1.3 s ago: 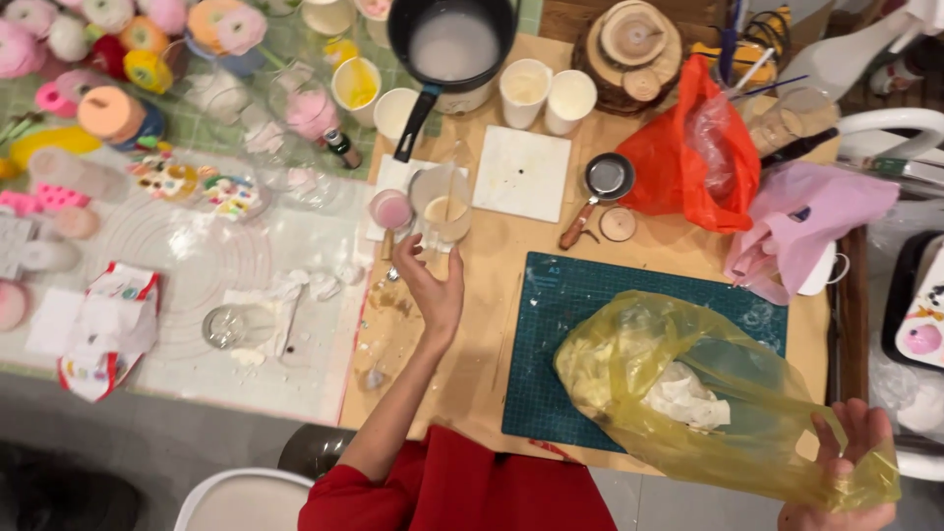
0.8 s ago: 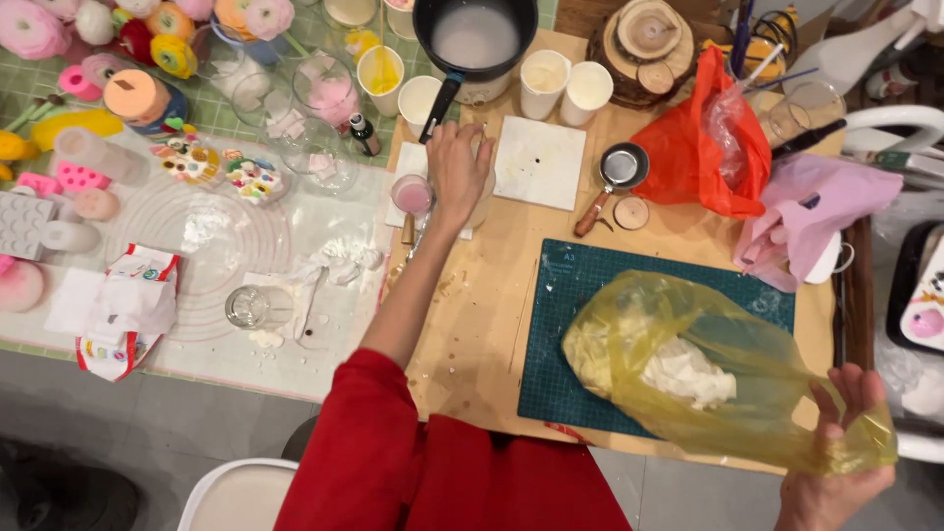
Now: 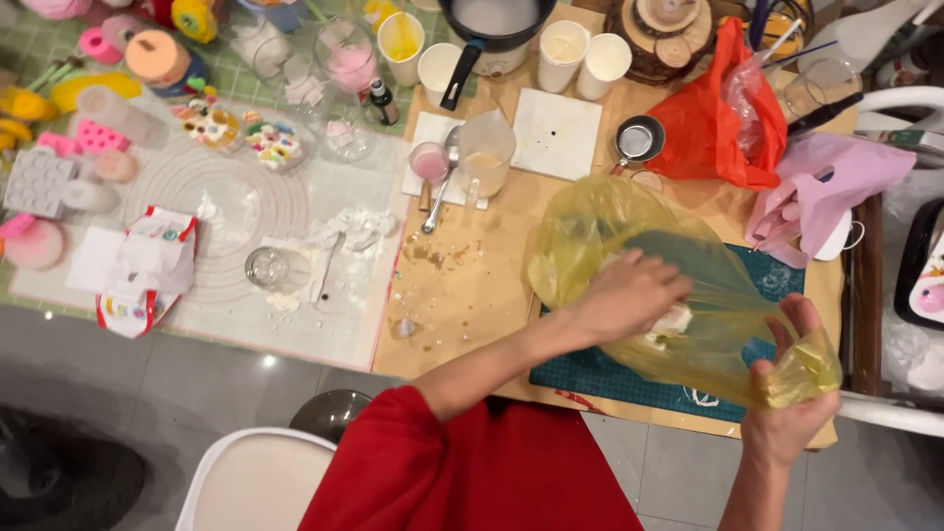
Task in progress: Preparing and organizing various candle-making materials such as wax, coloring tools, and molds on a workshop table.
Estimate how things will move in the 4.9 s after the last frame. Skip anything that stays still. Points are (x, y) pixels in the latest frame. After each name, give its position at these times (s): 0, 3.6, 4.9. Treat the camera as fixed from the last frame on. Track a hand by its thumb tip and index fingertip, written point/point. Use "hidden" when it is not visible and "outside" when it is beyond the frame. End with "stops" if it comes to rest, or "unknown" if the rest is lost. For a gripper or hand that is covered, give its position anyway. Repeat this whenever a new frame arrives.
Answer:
clear glass jar with white wax streaks: (276, 268) (276, 260) (427, 274)
white paper towel sheet: (307, 270) (307, 270) (466, 288)
left hand: (673, 304)/(673, 290) (268, 284)/(244, 244) (415, 302)/(409, 248)
right hand: (758, 360)/(803, 309) (572, 437)/(564, 386) (470, 290)/(444, 273)

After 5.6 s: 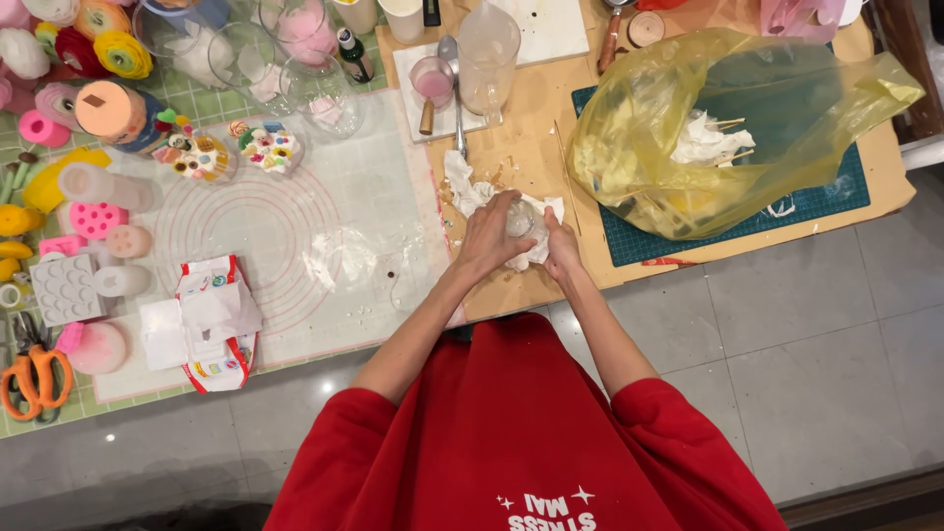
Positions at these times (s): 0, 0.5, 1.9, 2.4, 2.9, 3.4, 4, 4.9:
clear glass jar with white wax streaks: (524, 221) (521, 216) (484, 196) (499, 204) stops
white paper towel sheet: (541, 233) (541, 223) (549, 200) (536, 190) (551, 196) (538, 196) stops
left hand: (531, 245)/(518, 194) (530, 239)/(513, 187) (482, 195)/(456, 205) (504, 204)/(486, 221) (501, 207)/(479, 218) (511, 210)/(464, 202) (512, 212)/(472, 211) (509, 208)/(475, 210)
right hand: (550, 207)/(532, 210) (561, 198)/(529, 200) (580, 197)/(558, 187) (543, 190)/(535, 197) (569, 188)/(553, 180) (535, 205)/(528, 191) (536, 206)/(531, 199) (531, 207)/(523, 212)

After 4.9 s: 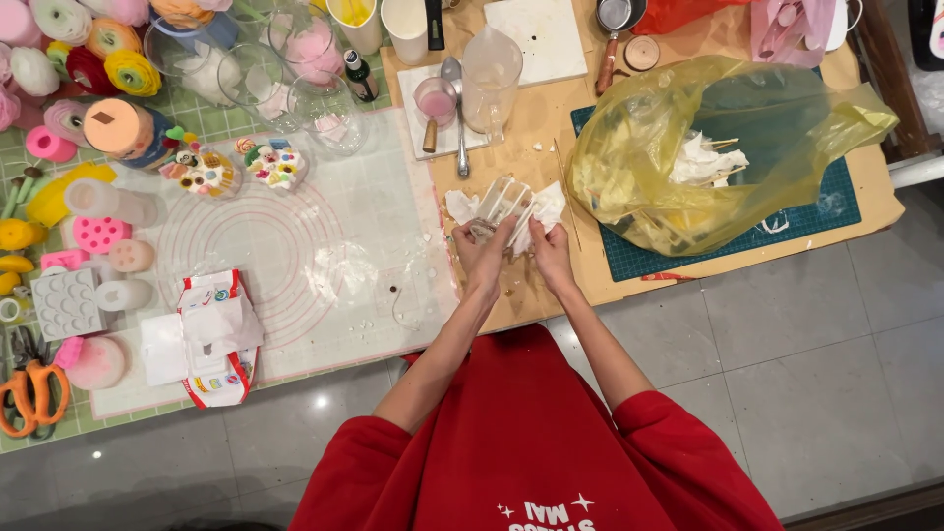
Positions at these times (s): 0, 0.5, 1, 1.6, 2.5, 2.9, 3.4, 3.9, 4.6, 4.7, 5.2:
yellow plastic bag: (711, 156) (711, 156) (711, 156) (711, 156) (711, 156) (711, 156) (711, 156) (718, 182) (765, 174) (761, 174) (826, 159)
clear glass jar with white wax streaks: (497, 211) (505, 215) (489, 211) (534, 209) (615, 220) (732, 196) (776, 206) (760, 210) (798, 161) (790, 165) (796, 190)
white paper towel sheet: (544, 209) (558, 203) (765, 117) (726, 173) (726, 173) hidden hidden hidden hidden hidden hidden
crumpled white tissue: (460, 205) (460, 205) (460, 205) (460, 205) (534, 181) (731, 134) (771, 156) (754, 173) (730, 198) (738, 189) (785, 138)
left hand: (511, 218)/(477, 221) (509, 224)/(484, 231) (500, 218)/(463, 218) (548, 229)/(501, 200) (537, 188)/(528, 158) (711, 145)/(716, 133) (745, 168)/(734, 154) (638, 172)/(631, 175) (679, 194)/(675, 189) (692, 211)/(683, 197) (746, 150)/(742, 154)
right hand: (533, 218)/(524, 223) (545, 211)/(537, 205) (746, 136)/(788, 103) (575, 225)/(547, 227) (640, 216)/(608, 199) (768, 185)/(720, 173) (815, 184)/(765, 187) (801, 185)/(741, 193) (850, 143)/(787, 142) (842, 147)/(773, 147) (845, 170)/(782, 166)

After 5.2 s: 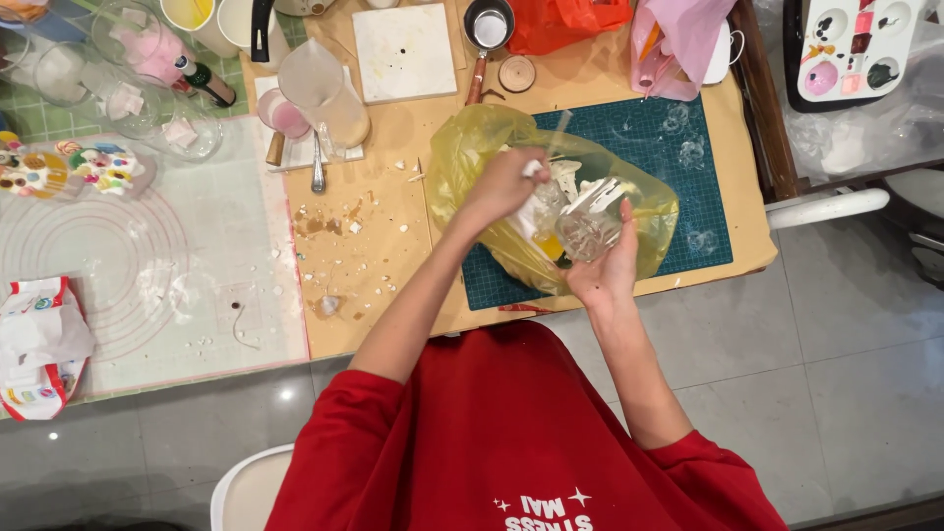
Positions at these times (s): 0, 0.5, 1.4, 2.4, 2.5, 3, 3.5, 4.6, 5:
clear glass jar with white wax streaks: (593, 220) (591, 223) (550, 215) (560, 213) (562, 211) (557, 216) (561, 210) (555, 218) (553, 221)
crumpled white tissue: (531, 174) (557, 174) (524, 190) (532, 185) (533, 182) (538, 169) (533, 171) (505, 189) (514, 184)
left hand: (547, 176)/(547, 178) (541, 186)/(549, 183) (529, 204)/(529, 192) (534, 197)/(532, 184) (535, 196)/(526, 182) (532, 190)/(538, 181) (529, 199)/(533, 192) (515, 212)/(513, 210) (528, 208)/(526, 203)
right hand: (627, 204)/(590, 192) (631, 209)/(599, 200) (564, 197)/(545, 196) (555, 209)/(546, 199) (560, 202)/(546, 199) (562, 201)/(545, 201) (560, 194)/(543, 197) (552, 210)/(548, 203) (550, 213)/(539, 209)

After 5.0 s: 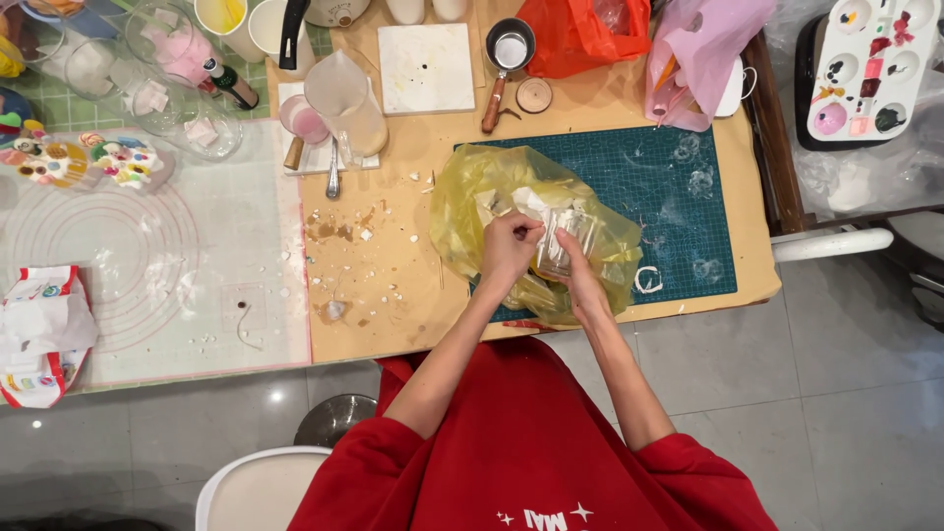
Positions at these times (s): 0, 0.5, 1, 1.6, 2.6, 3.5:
clear glass jar with white wax streaks: (565, 242) (560, 244) (564, 246) (571, 250) (586, 247) (567, 247)
left hand: (542, 228)/(540, 224) (537, 222)/(536, 215) (540, 224)/(544, 213) (517, 204)/(526, 195) (531, 205)/(522, 199) (529, 217)/(523, 204)
right hand: (563, 234)/(551, 229) (579, 230)/(560, 227) (583, 228)/(551, 236) (597, 233)/(544, 245) (618, 230)/(548, 242) (592, 234)/(553, 239)

